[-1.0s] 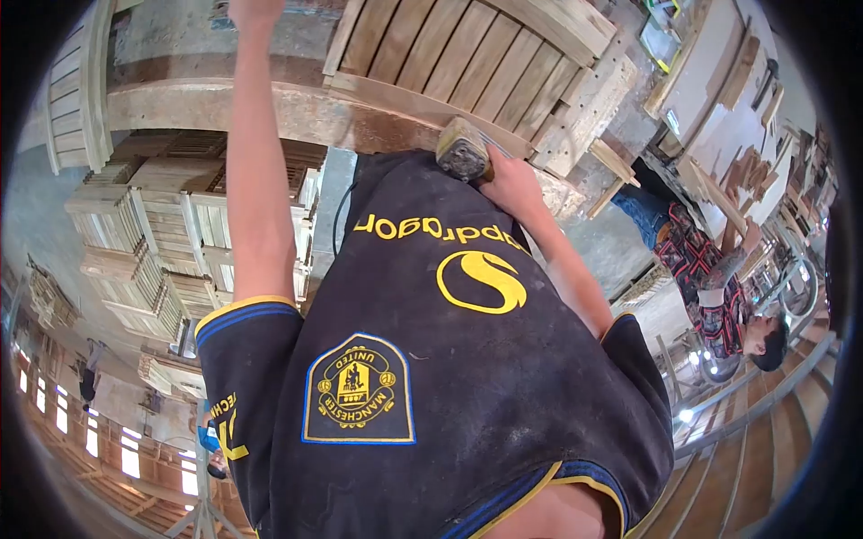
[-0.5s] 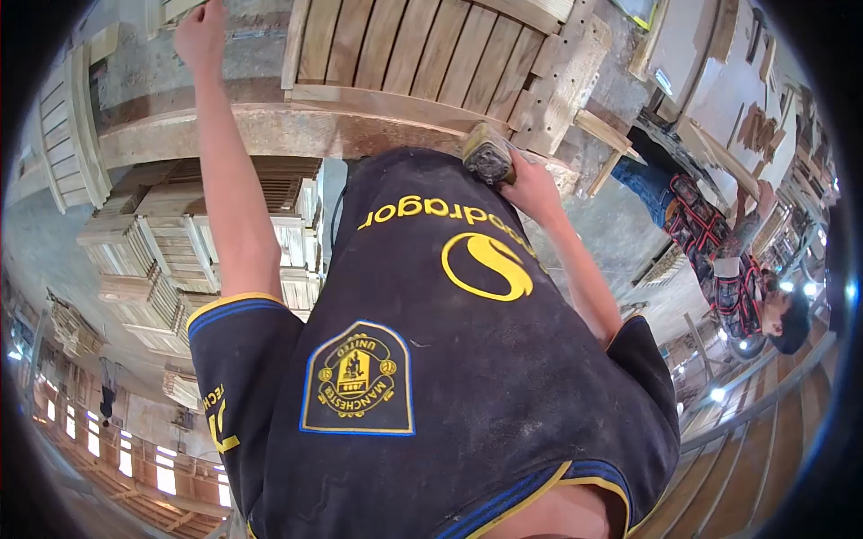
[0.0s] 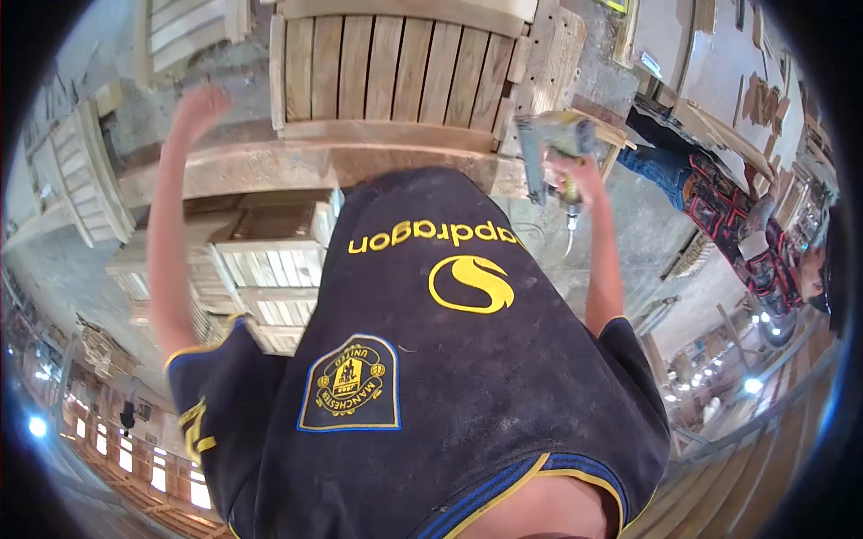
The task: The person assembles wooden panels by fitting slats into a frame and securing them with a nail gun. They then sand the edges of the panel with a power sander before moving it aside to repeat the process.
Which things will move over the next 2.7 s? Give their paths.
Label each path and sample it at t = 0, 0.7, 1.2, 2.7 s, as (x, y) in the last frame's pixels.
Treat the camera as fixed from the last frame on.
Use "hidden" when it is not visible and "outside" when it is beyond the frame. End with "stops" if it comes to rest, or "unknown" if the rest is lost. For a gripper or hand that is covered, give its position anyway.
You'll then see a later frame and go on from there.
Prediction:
pneumatic nail gun: (558, 146) (600, 107) (600, 107) hidden
slatted wooden panel: (394, 70) (394, 70) (386, 59) (76, 192)

